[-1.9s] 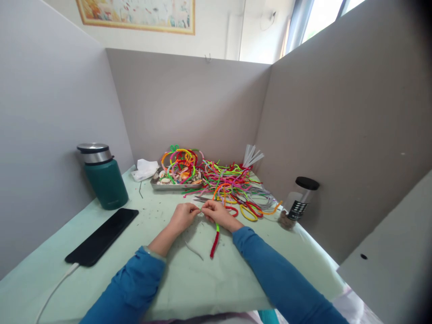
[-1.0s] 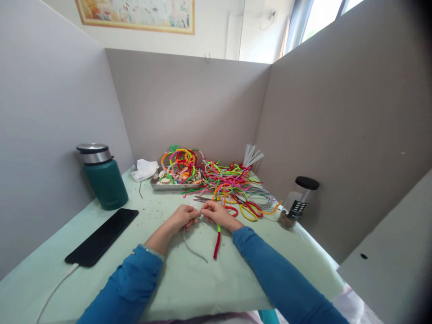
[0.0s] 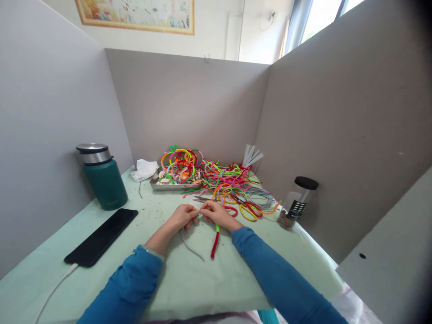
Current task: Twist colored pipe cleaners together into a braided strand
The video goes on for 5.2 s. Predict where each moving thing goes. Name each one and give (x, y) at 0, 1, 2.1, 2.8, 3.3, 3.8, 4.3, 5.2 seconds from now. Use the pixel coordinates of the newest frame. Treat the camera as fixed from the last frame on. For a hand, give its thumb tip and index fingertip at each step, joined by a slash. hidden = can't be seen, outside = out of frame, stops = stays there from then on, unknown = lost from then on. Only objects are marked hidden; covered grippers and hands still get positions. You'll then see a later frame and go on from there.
left hand: (201, 211)/(197, 217) (201, 217)/(200, 219) (202, 210)/(200, 218) (201, 206)/(195, 216) (199, 205)/(195, 212) (198, 209)/(198, 207) stops

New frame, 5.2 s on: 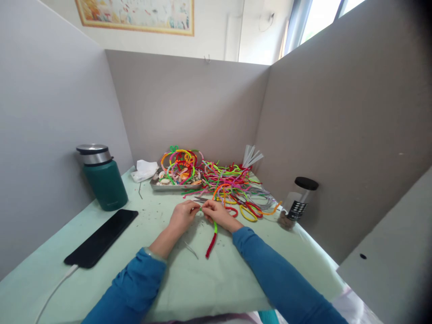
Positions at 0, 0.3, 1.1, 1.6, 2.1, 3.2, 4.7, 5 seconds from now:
left hand: (198, 209)/(201, 208) (198, 209)/(201, 210) (199, 211)/(197, 218) (199, 211)/(197, 218) (200, 210)/(198, 217) (200, 212)/(195, 219) (201, 212)/(198, 220) (202, 212)/(198, 221)

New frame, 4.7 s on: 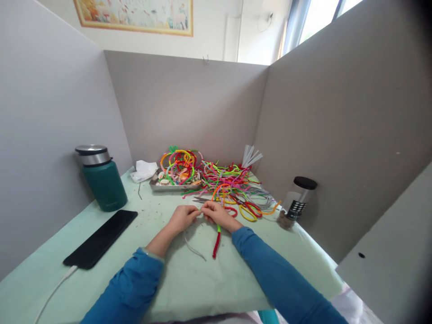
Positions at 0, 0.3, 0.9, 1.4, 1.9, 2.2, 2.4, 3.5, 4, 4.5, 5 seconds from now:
left hand: (201, 212)/(198, 220) (201, 212)/(197, 221) (201, 210)/(198, 218) (201, 210)/(195, 217) (201, 209)/(196, 216) (200, 208)/(196, 218) (200, 210)/(196, 219) (200, 213)/(198, 218) (199, 213)/(198, 218) (199, 208)/(197, 211) (198, 211)/(197, 213)

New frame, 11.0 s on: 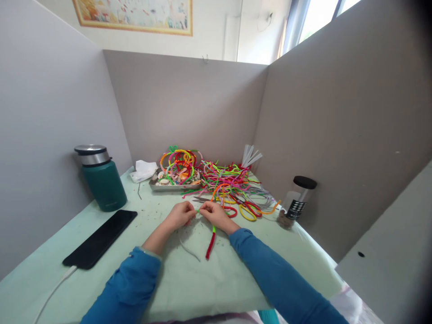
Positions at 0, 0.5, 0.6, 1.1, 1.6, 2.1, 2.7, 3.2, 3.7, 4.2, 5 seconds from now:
left hand: (198, 212)/(194, 213) (198, 204)/(195, 212) (200, 206)/(196, 214) (199, 210)/(195, 213) (198, 205)/(197, 213) (197, 208)/(195, 210) (194, 200)/(197, 210) (198, 207)/(196, 212) (196, 210)/(193, 214) (200, 213)/(196, 216) (201, 210)/(205, 214)

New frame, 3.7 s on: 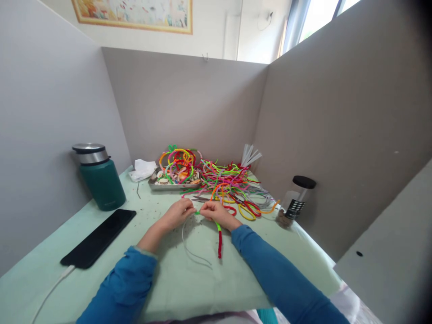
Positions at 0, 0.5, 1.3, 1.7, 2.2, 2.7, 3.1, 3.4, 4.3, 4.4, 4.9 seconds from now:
left hand: (195, 210)/(192, 214) (199, 212)/(196, 215) (200, 209)/(204, 213) (194, 207)/(192, 209) (192, 210)/(198, 211) (198, 208)/(201, 212) (197, 208)/(197, 212) (196, 208)/(192, 211) (193, 203)/(194, 208) (196, 209)/(200, 214) (198, 209)/(196, 211)
right hand: (201, 213)/(203, 215) (201, 208)/(202, 210) (203, 207)/(202, 207) (201, 209)/(203, 211) (204, 204)/(205, 206) (203, 207)/(203, 208) (202, 209)/(203, 211) (200, 211)/(202, 214) (203, 206)/(203, 209) stops

